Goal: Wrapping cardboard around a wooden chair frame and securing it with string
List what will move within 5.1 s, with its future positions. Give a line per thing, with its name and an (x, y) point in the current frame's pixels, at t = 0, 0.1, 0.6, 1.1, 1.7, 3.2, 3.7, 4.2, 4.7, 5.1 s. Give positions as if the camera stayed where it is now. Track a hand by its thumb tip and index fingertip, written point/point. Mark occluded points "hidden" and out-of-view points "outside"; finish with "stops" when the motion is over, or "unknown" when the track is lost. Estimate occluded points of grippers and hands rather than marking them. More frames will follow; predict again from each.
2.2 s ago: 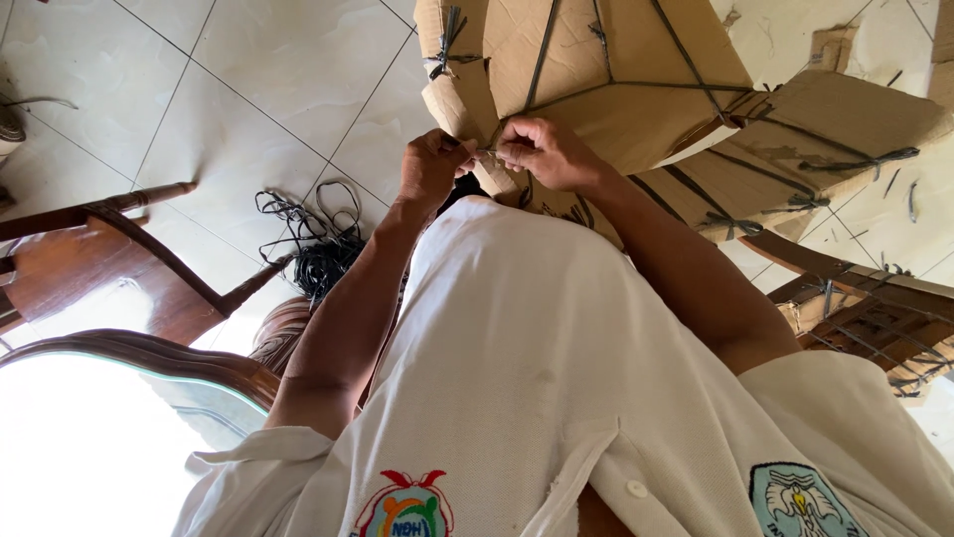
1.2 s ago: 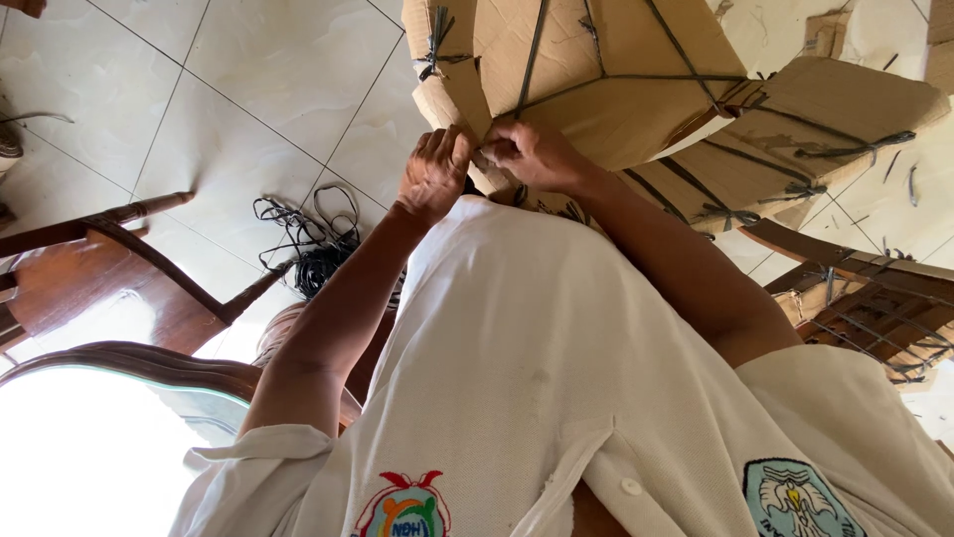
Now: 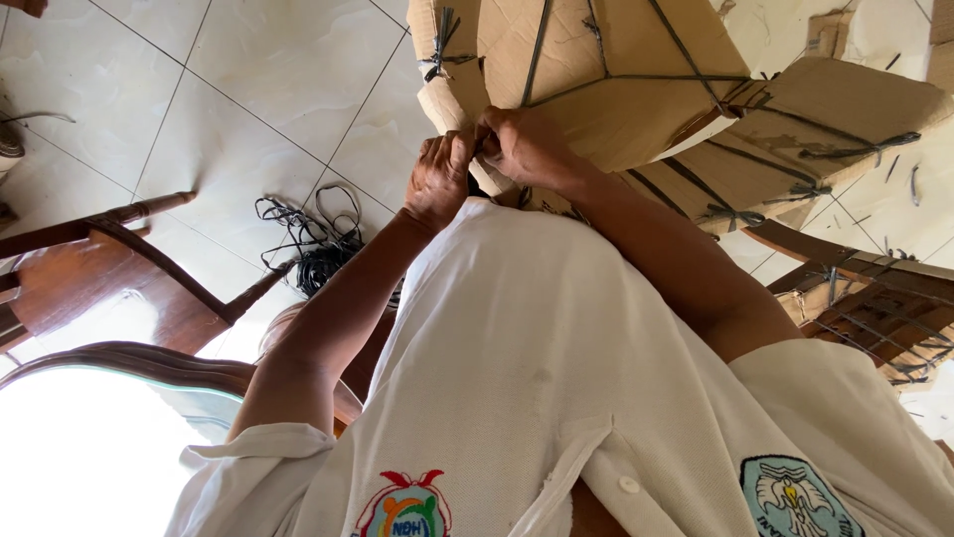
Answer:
black string tie: hidden hidden hidden (445, 60) (429, 51) (434, 29) (442, 37) (435, 38) (432, 47) (430, 46)
left hand: (460, 144)/(474, 137) (461, 149)/(470, 147) (436, 153)/(426, 149) (421, 47)/(421, 28) (397, 13)/(394, 6) (408, 84)/(447, 59) (420, 65)/(419, 58) (414, 43)/(409, 55) (421, 89)/(404, 76) (404, 68)/(401, 71)
right hand: (483, 153)/(484, 139) (487, 150)/(488, 138) (529, 142)/(530, 126) (563, 175)/(559, 169) (565, 175)/(558, 167) (434, 17)/(427, 33) (467, 13)/(454, 25) (477, 8)/(463, 18) outside/(457, 12) (475, 6)/(466, 15)

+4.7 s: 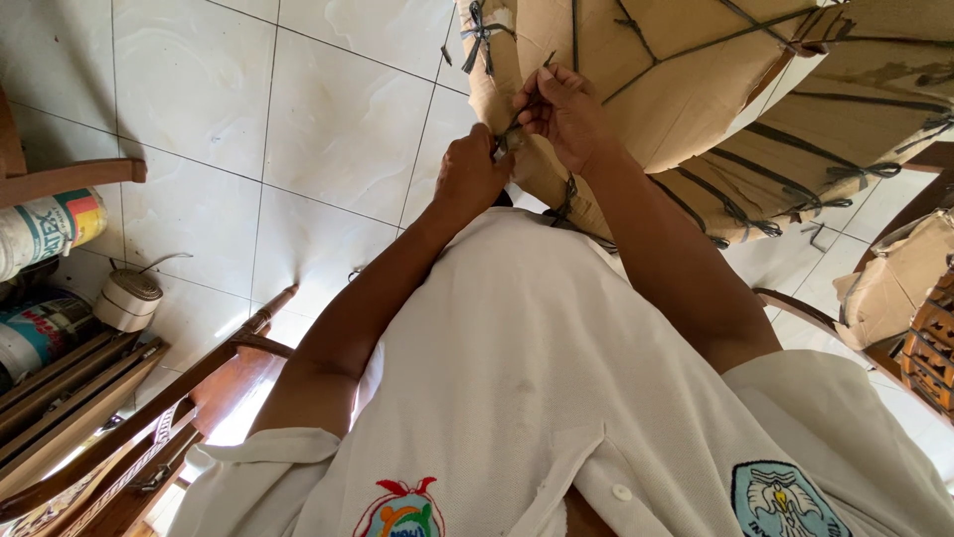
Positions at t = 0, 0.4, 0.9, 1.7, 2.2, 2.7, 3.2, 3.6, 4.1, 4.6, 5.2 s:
black string tie: (513, 122) (513, 123) (516, 119) (518, 118) (515, 120) (517, 122) (528, 116) (531, 114) (511, 100) (510, 104) (499, 102)
left hand: (508, 159)/(489, 153) (493, 150)/(489, 153) (481, 119)/(490, 135) (490, 121)/(489, 144) (499, 143)/(485, 132) (493, 147)/(484, 158) (496, 125)/(505, 132) (508, 123)/(512, 120) (507, 132)/(505, 132) (506, 124)/(506, 131) (504, 120)/(505, 127)
right hand: (542, 72)/(533, 86) (549, 75)/(540, 86) (558, 77)/(547, 86) (559, 71)/(553, 83) (556, 68)/(549, 82) (552, 78)/(544, 90) (563, 83)/(552, 94) (558, 91)/(551, 106) (537, 80)/(518, 66) (520, 117)/(518, 113) (511, 116)/(504, 109)

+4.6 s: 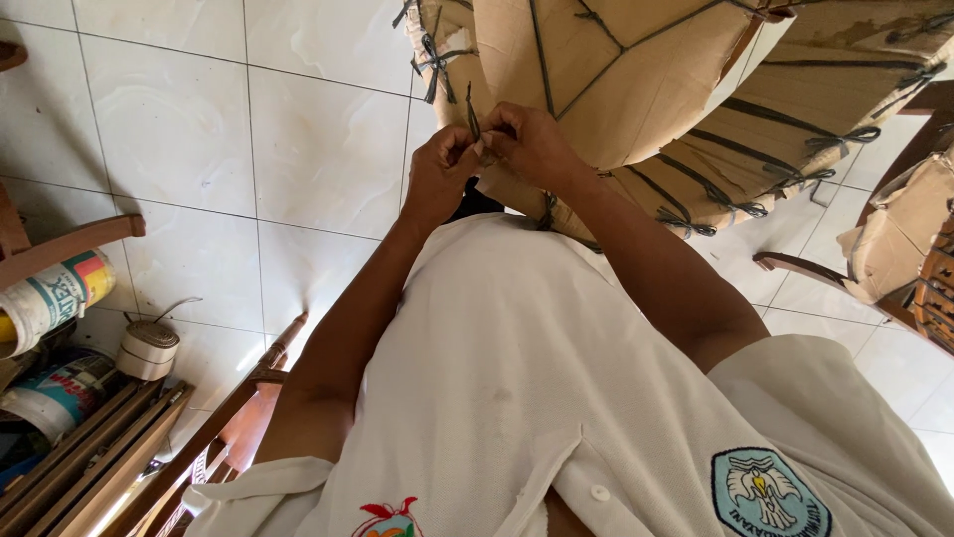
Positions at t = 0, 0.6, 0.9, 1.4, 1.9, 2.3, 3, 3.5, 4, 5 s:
black string tie: (475, 127) (464, 127) (462, 128) (473, 126) (475, 144) stops
left hand: (475, 147)/(476, 154) (473, 143)/(474, 149) (469, 139)/(471, 145) (467, 146)/(455, 127) (475, 159)/(453, 126) (468, 159)/(453, 129) (467, 154)/(469, 148) (469, 156)/(470, 150) (473, 156)/(469, 143) (441, 188)/(435, 191)
right hand: (488, 138)/(485, 134) (478, 139)/(470, 133) (484, 141)/(480, 139) (486, 137)/(484, 134) (489, 145)/(476, 137) (489, 152)/(479, 145) (492, 148)/(482, 148) (492, 152)/(483, 149) (485, 150)/(485, 150) (530, 163)/(527, 159)

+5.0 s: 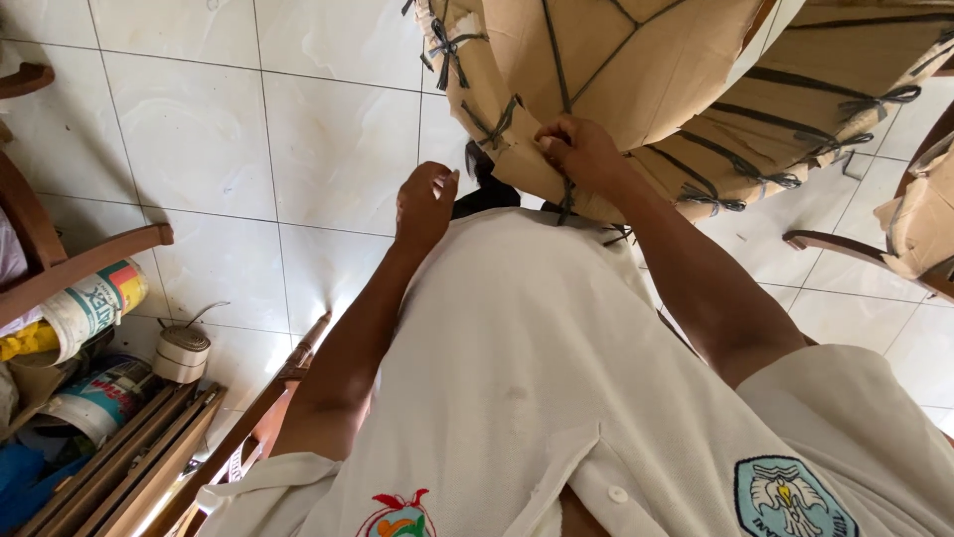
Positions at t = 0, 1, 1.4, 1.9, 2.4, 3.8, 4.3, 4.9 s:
black string tie: (493, 130) (493, 130) (493, 130) (452, 53) (454, 67) (453, 61) (457, 48) (447, 59)
left hand: (456, 174)/(450, 178) (441, 79)/(438, 82) (393, 132)/(388, 138) (411, 108)/(405, 111) (423, 67)/(424, 92) (411, 44)/(424, 22) (414, 27)/(412, 25) (411, 30)/(421, 39)
right hand: (545, 144)/(543, 141) (586, 155)/(578, 154) (458, 69)/(475, 66) (454, 61)/(471, 58) (460, 108)/(462, 117) (481, 115)/(484, 124) (503, 87)/(507, 88) (465, 122)/(469, 135)

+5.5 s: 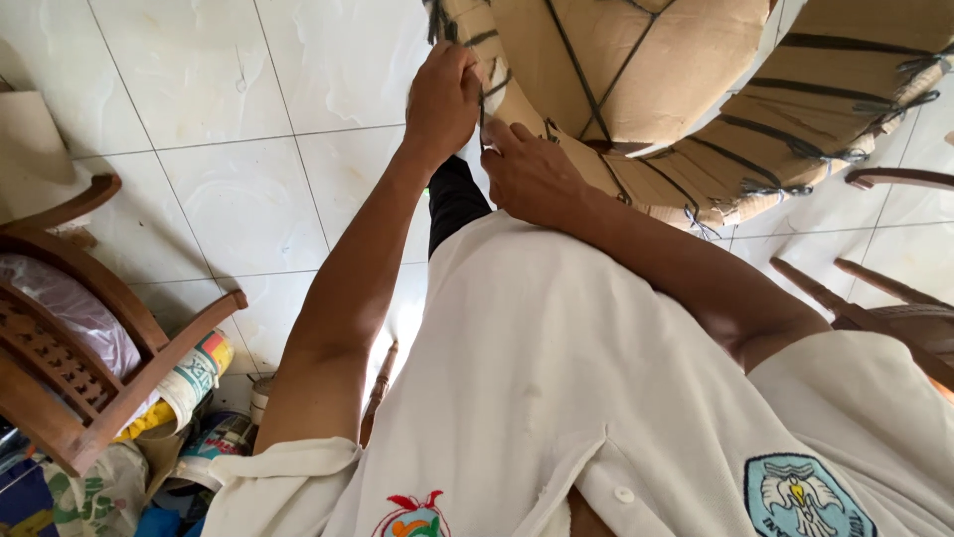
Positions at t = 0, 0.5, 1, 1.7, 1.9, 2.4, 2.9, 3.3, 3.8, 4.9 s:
black string tie: (483, 107) (486, 110) (487, 110) (495, 118) (496, 111) (498, 108) (499, 110) (513, 111) (506, 110) (488, 88)
left hand: (470, 75)/(470, 78) (468, 69)/(471, 60) (475, 66)/(465, 83) (474, 103)/(463, 95) (482, 101)/(466, 107) (470, 111)/(468, 100) (474, 118)/(464, 127) (493, 94)/(499, 108) (505, 116)/(504, 111) (494, 106)/(489, 112)
right hand: (495, 175)/(495, 165) (495, 170)/(491, 181) (508, 159)/(499, 167) (520, 153)/(510, 163) (534, 136)/(524, 141) (535, 125)/(529, 138) (538, 128)/(531, 137) (559, 106)/(556, 115) (535, 103)/(522, 112) (498, 89)/(485, 82)

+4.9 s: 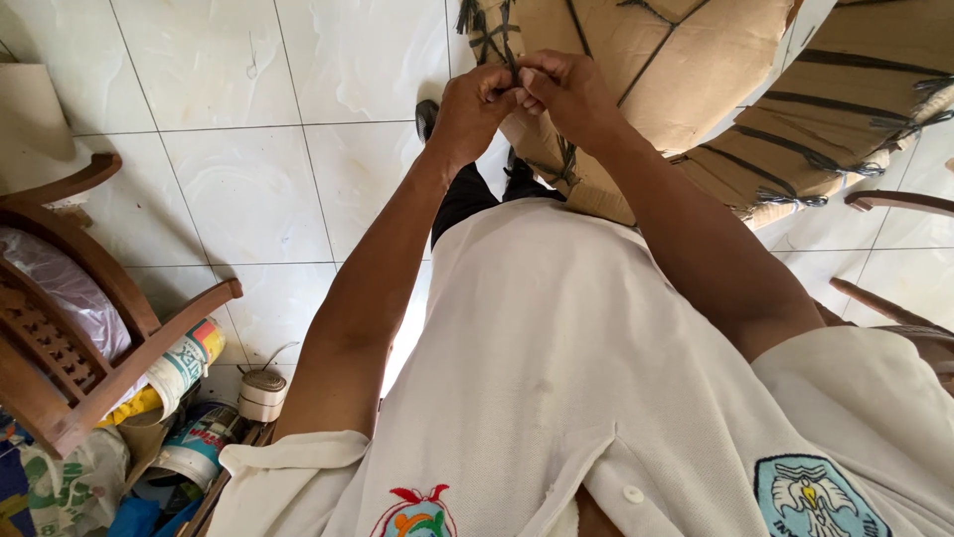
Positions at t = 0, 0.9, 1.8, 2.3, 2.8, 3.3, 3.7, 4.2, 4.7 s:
black string tie: (514, 78) (497, 63) (506, 75) (513, 81) (515, 81) (514, 77) (512, 77) (508, 75) (510, 85)
left hand: (518, 96)/(514, 101) (502, 73)/(490, 62) (505, 89)/(494, 52) (512, 93)/(483, 62) (513, 99)/(495, 61) (513, 101)/(508, 55) (509, 94)/(503, 55) (501, 88)/(497, 56) (499, 107)/(507, 66)
right hand: (525, 79)/(511, 71) (518, 89)/(527, 93) (525, 94)/(521, 83) (524, 89)/(525, 84) (529, 86)/(531, 82) (526, 95)/(525, 82) (523, 95)/(521, 80) (526, 93)/(518, 94) (520, 90)/(515, 91)

